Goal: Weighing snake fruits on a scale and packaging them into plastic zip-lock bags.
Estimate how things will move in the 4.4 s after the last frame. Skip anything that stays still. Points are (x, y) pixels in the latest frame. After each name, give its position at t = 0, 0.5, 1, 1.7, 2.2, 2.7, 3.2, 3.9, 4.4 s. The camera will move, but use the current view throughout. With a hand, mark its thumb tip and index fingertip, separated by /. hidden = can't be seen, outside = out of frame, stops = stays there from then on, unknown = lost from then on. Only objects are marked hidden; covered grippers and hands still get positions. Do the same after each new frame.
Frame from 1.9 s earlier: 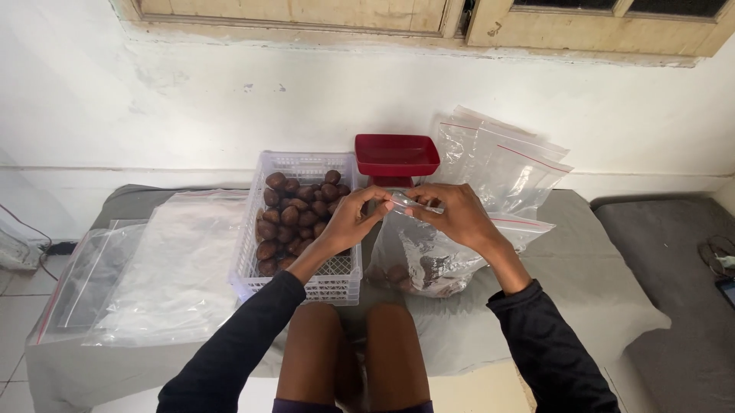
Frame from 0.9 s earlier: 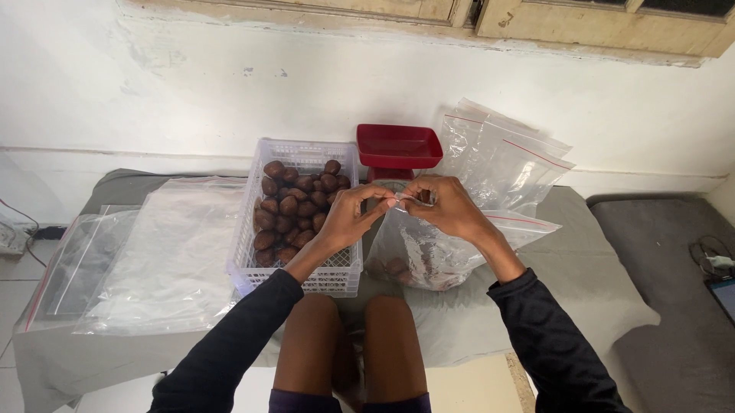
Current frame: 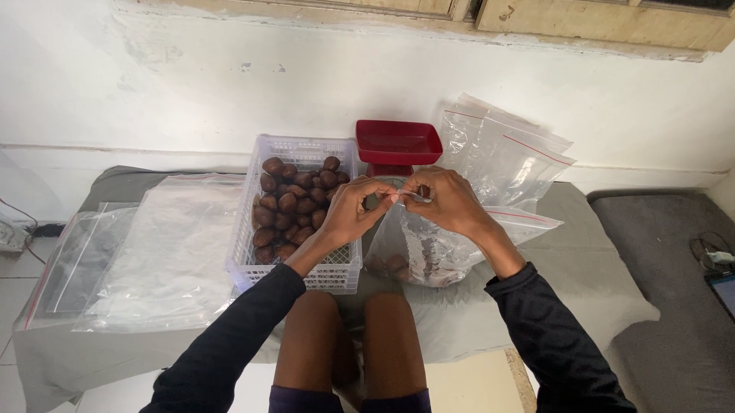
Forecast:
left hand: (395, 197)/(397, 193) (397, 204)/(395, 196) (396, 208)/(390, 212) (400, 210)/(394, 214) (407, 209)/(402, 213) (396, 206)/(396, 208) (404, 214)/(399, 206) (403, 206)/(403, 214) (419, 219)/(402, 210)
right hand: (404, 203)/(407, 198) (411, 208)/(415, 203) (415, 213)/(417, 211) (426, 215)/(430, 217) (427, 211)/(431, 213) (428, 210)/(434, 213) (431, 212)/(436, 217) (441, 214)/(448, 217) (446, 214)/(453, 220)

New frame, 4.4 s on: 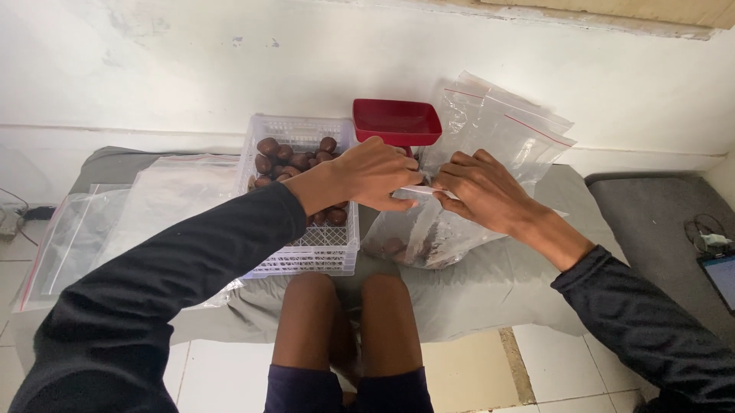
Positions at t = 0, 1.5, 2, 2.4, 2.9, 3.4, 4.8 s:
left hand: (415, 197)/(399, 188) (395, 179)/(418, 187) (399, 182)/(401, 186) (428, 190)/(420, 191) (420, 188)/(426, 196) (418, 190)/(427, 197) (415, 195)/(409, 192)
right hand: (443, 192)/(450, 197) (454, 198)/(461, 201) (457, 196)/(465, 200) (452, 194)/(460, 200) (461, 202)/(471, 205) (470, 204)/(479, 207) (511, 210)/(512, 209)

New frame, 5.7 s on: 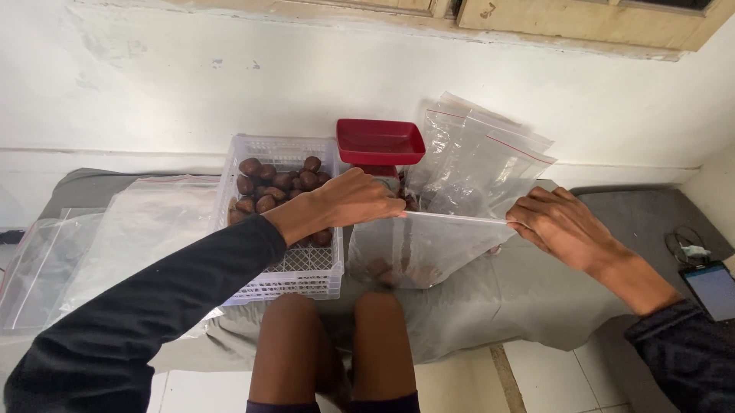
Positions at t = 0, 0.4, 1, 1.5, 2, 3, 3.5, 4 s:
left hand: (397, 215)/(377, 208) (397, 214)/(374, 208) (395, 212)/(381, 207) (380, 195)/(385, 206) (368, 193)/(361, 207) (386, 196)/(402, 199) (388, 198)/(396, 200) (396, 200)/(400, 201)
right hand: (515, 224)/(519, 229) (525, 223)/(529, 228) (538, 231)/(540, 232) (546, 232)/(544, 230) (547, 233)/(544, 231) (425, 210)/(422, 207) (422, 208)/(422, 205) (422, 210)/(423, 214)

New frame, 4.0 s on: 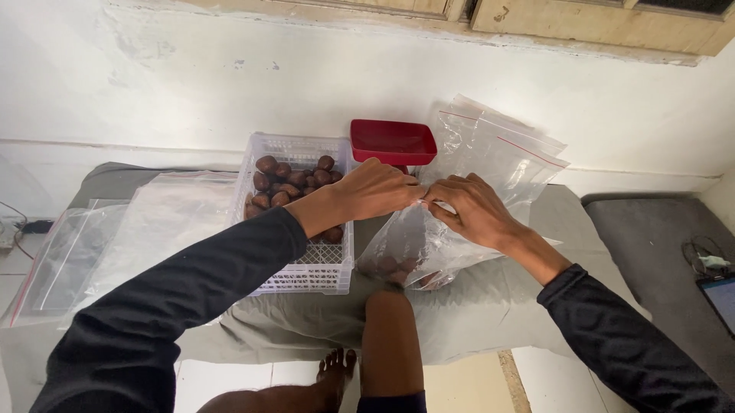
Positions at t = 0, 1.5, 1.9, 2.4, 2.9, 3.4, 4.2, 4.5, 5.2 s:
left hand: (405, 195)/(410, 196) (408, 186)/(395, 194) (401, 188)/(390, 195) (403, 187)/(403, 189) (401, 200)/(395, 208) (396, 197)/(400, 202) (392, 187)/(397, 190) (399, 186)/(398, 189) (403, 193)/(405, 195)
right hand: (431, 206)/(432, 209) (422, 193)/(423, 194) (422, 199)/(418, 195) (418, 197)/(418, 199) (419, 206)/(420, 206) (422, 202)/(424, 204) (424, 197)/(423, 201) (420, 194)/(418, 192) (421, 201)/(423, 204)

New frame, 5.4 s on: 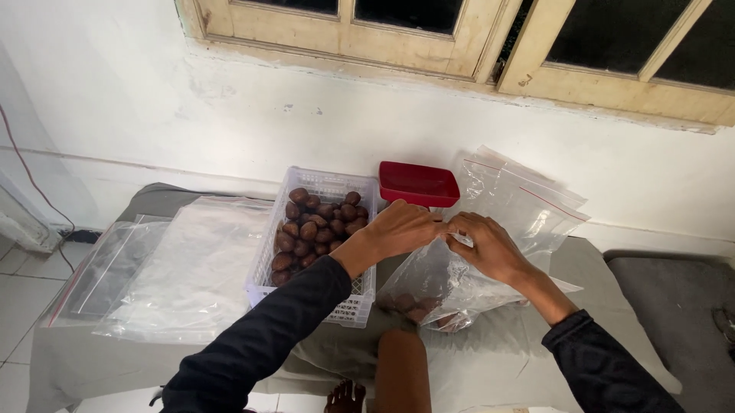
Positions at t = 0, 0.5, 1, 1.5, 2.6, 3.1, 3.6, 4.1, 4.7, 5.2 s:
left hand: (429, 228)/(436, 233) (425, 225)/(429, 233) (427, 230)/(419, 234) (423, 229)/(415, 234) (428, 232)/(427, 233) (427, 232)/(428, 235) (425, 228)/(419, 233) (426, 233)/(425, 234) (422, 229)/(430, 231) (418, 230)/(411, 237)

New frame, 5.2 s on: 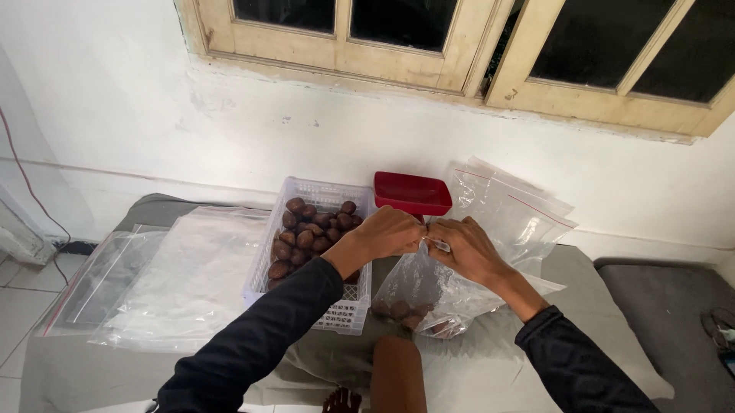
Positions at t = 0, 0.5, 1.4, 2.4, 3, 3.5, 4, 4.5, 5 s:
left hand: (411, 235)/(405, 243) (419, 241)/(412, 240) (414, 231)/(421, 232) (418, 240)/(411, 247) (412, 236)/(408, 241) (413, 232)/(409, 236) (414, 230)/(419, 220) (414, 236)/(408, 239) (407, 232)/(408, 237)

